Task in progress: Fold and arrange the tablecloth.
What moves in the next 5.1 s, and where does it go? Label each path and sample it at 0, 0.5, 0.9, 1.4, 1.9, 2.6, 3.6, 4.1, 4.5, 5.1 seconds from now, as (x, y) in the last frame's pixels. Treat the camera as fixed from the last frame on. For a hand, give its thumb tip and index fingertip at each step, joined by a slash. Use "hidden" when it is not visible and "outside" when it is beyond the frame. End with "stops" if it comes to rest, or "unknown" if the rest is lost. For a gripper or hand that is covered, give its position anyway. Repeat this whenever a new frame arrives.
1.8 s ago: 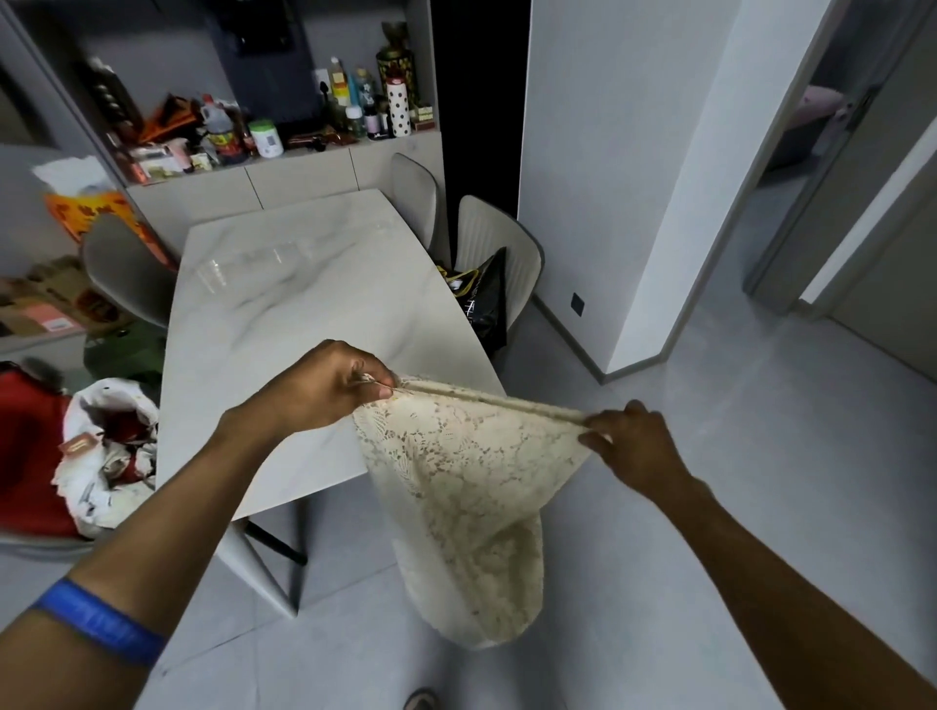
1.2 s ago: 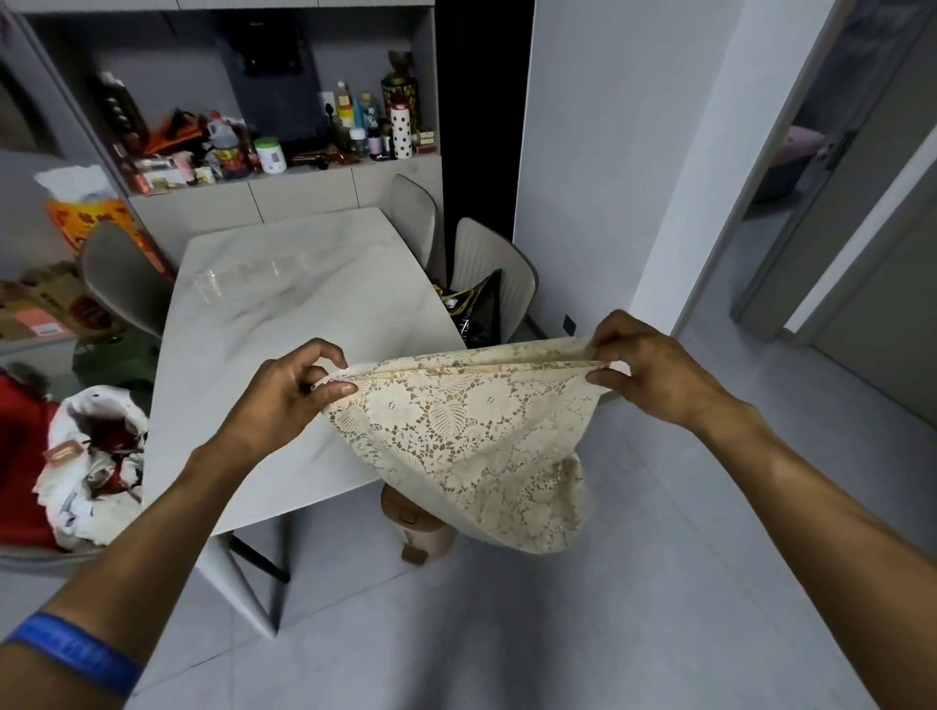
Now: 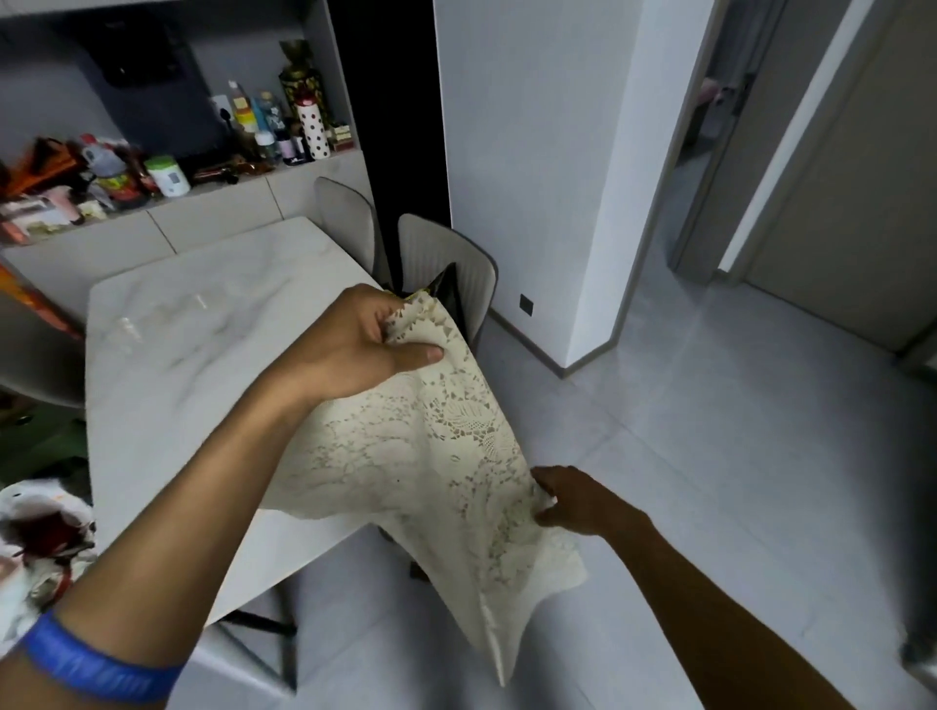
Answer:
cream lace tablecloth: (436, 461) (395, 439) (426, 443) (496, 480) (557, 514) (570, 474) (576, 495) (528, 460) (553, 481) (510, 509)
left hand: (439, 353)/(426, 351) (384, 340)/(370, 352) (390, 427)/(386, 398) (402, 495)/(390, 492) (434, 538)/(432, 538) (522, 543)/(516, 504) (520, 558)/(537, 559) (596, 534)/(525, 494) (487, 540)/(487, 528) (402, 475)/(394, 470)
right hand: (534, 518)/(519, 497) (494, 476)/(494, 451) (443, 370)/(454, 392) (501, 383)/(479, 383) (592, 395)/(576, 402) (609, 364)/(598, 365) (616, 366)/(613, 369) (559, 376)/(564, 412) (591, 357)/(580, 369) (599, 389)/(591, 382)

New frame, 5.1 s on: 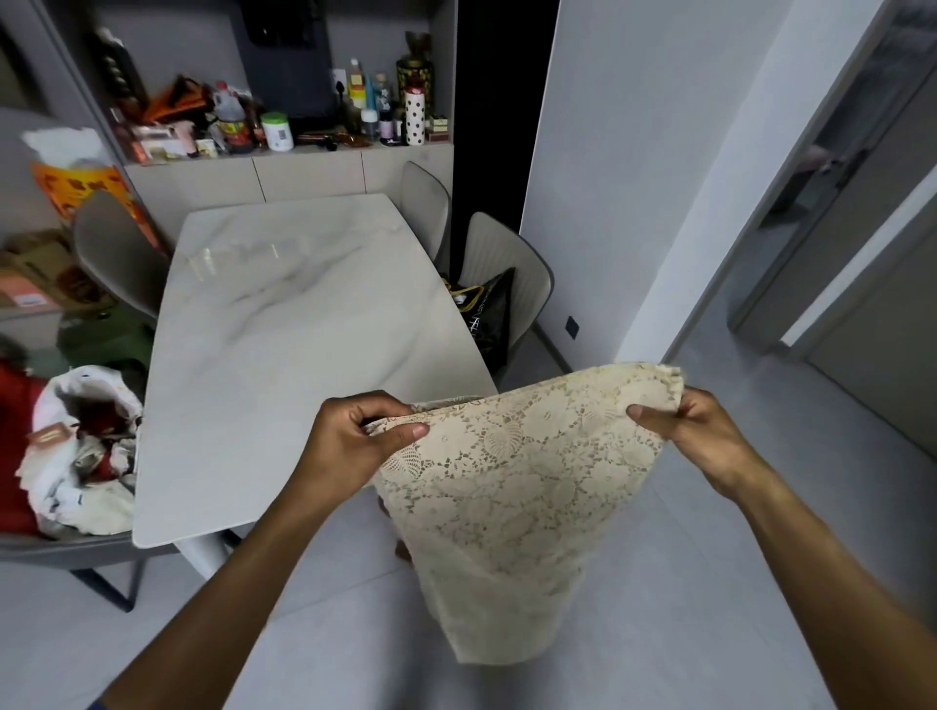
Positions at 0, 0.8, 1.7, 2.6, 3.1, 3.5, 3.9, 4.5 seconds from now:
cream lace tablecloth: (515, 490) (518, 446) (526, 458) (545, 439) (518, 505) (487, 490) (440, 485) (433, 458)
left hand: (428, 431)/(422, 423) (354, 458)/(351, 442) (479, 546)/(445, 464) (516, 499)/(507, 487) (437, 434)/(435, 428) (476, 433)/(474, 428) (450, 423)/(450, 417) (399, 398)/(401, 397)
right hand: (627, 405)/(621, 398) (591, 371)/(586, 362) (571, 358)/(569, 353) (595, 348)/(604, 350) (658, 438)/(670, 446) (590, 454)/(583, 407) (466, 439)/(463, 395) (475, 440)/(476, 421)

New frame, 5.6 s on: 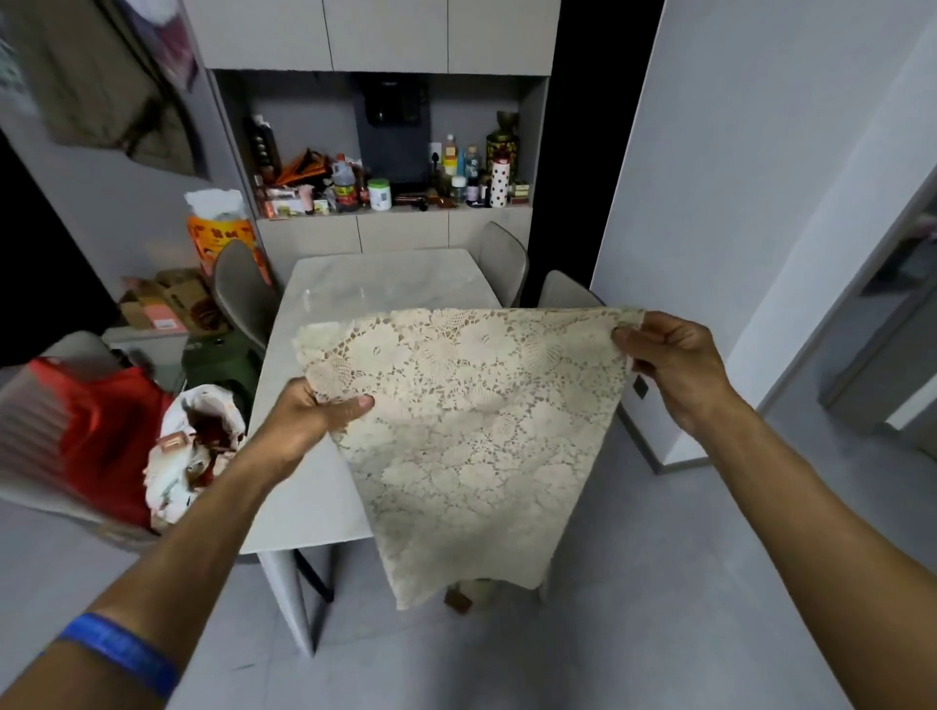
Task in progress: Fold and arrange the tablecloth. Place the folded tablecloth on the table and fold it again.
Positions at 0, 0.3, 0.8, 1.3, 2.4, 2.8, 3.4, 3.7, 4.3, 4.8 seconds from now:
cream lace tablecloth: (468, 439) (439, 412) (401, 388) (405, 321) (372, 317) (373, 352) (380, 387) (380, 386) (377, 379) (376, 378)
left hand: (369, 400)/(369, 373) (340, 351)/(344, 332) (293, 310)/(305, 319) (311, 262)/(323, 275) (330, 375)/(327, 376) (329, 405)/(331, 403) (313, 449)/(330, 443) (329, 409)/(320, 403) (328, 376)/(319, 373) (323, 373)/(322, 375)
right hand: (613, 327)/(608, 316) (528, 376)/(527, 357) (483, 282)/(469, 293) (482, 240)/(472, 248) (440, 356)/(443, 358) (439, 383)/(437, 381) (444, 411)/(443, 416) (418, 406)/(415, 393) (412, 396)/(412, 391) (414, 397)/(413, 392)

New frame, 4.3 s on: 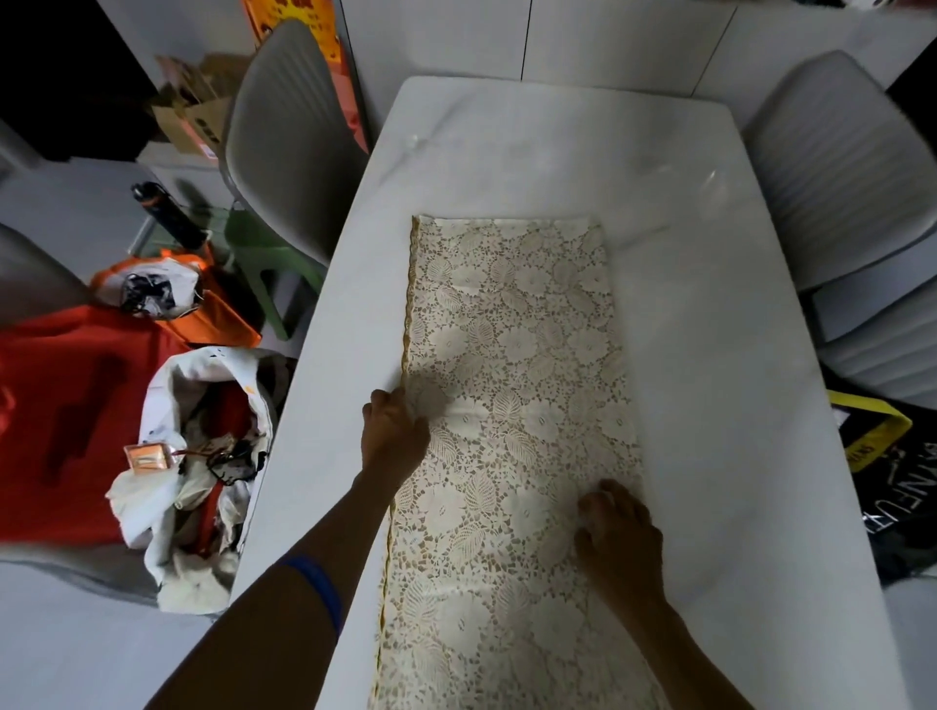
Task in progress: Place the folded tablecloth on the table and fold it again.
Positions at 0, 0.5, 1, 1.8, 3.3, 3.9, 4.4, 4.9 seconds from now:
cream lace tablecloth: (515, 454) (513, 449) (511, 450) (518, 446) (518, 504) (510, 426) stops
left hand: (419, 418)/(404, 396) (412, 402)/(410, 405) (400, 402)/(397, 386) (409, 376)/(413, 374) (374, 641)/(410, 584) (385, 538)/(361, 577) (390, 548)/(381, 571) (390, 561)/(381, 556)
right hand: (583, 529)/(582, 503) (584, 529)/(583, 508) (615, 503)/(623, 469) (625, 510)/(636, 473) (677, 662)/(622, 589) (634, 531)/(642, 551) (638, 546)/(640, 564) (632, 556)/(647, 561)

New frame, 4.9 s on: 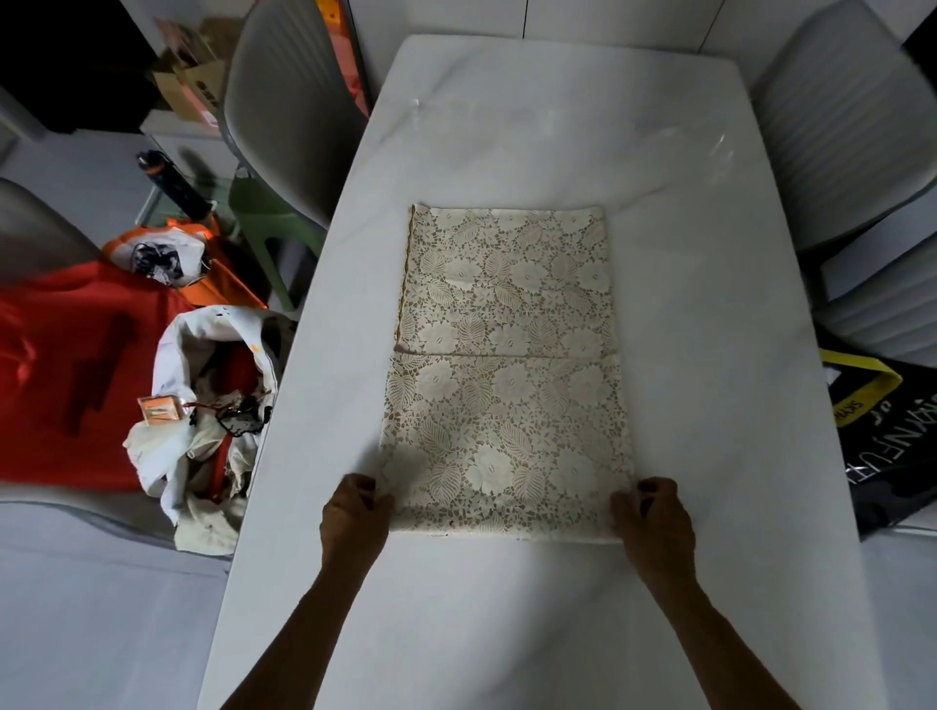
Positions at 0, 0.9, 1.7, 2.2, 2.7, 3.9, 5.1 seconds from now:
cream lace tablecloth: (508, 376) (515, 440) (507, 415) (612, 230) (561, 448) (576, 461) (569, 418)
left hand: (387, 501)/(378, 496) (346, 418)/(351, 414) (420, 343)/(399, 329) (444, 308)/(465, 318) (486, 517)/(487, 512) (470, 468)/(482, 455) (477, 422)/(458, 453)
right hand: (617, 499)/(632, 503) (690, 438)/(669, 434) (589, 372)/(603, 371) (632, 313)/(624, 289) (622, 545)/(629, 502) (686, 530)/(671, 490) (666, 434)/(663, 452)

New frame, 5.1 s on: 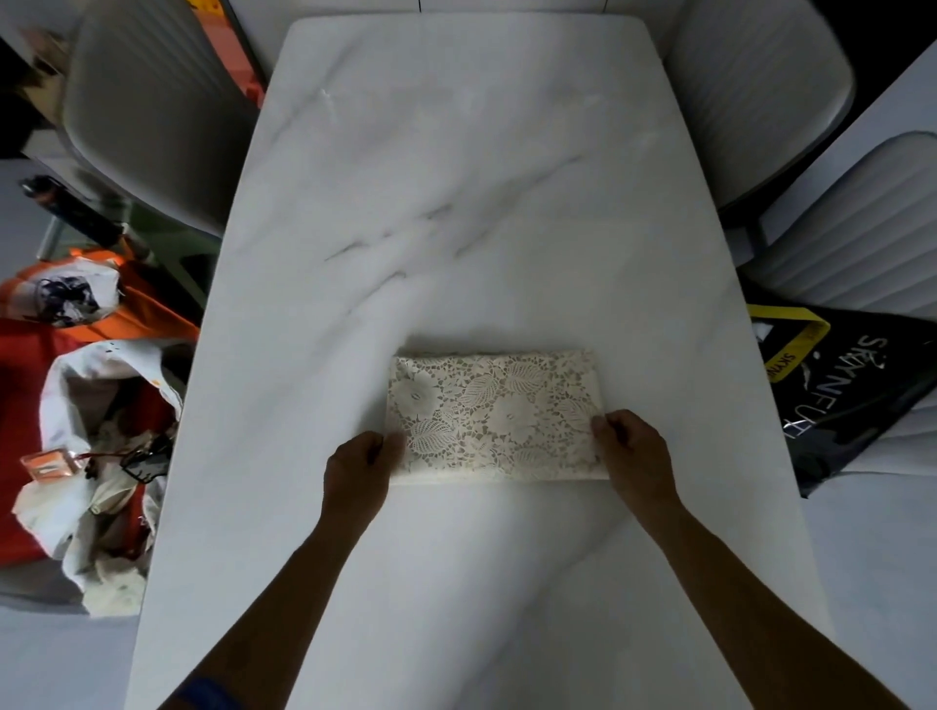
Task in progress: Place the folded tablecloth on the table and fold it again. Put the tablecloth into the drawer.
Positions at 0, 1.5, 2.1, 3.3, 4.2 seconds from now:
cream lace tablecloth: (495, 416) (499, 484) (494, 467) hidden hidden
left hand: (396, 433)/(380, 470) (407, 521)/(373, 520) (387, 497)/(386, 496) unknown
right hand: (597, 418)/(596, 438) (600, 512)/(599, 514) (597, 530)/(586, 489) outside unknown

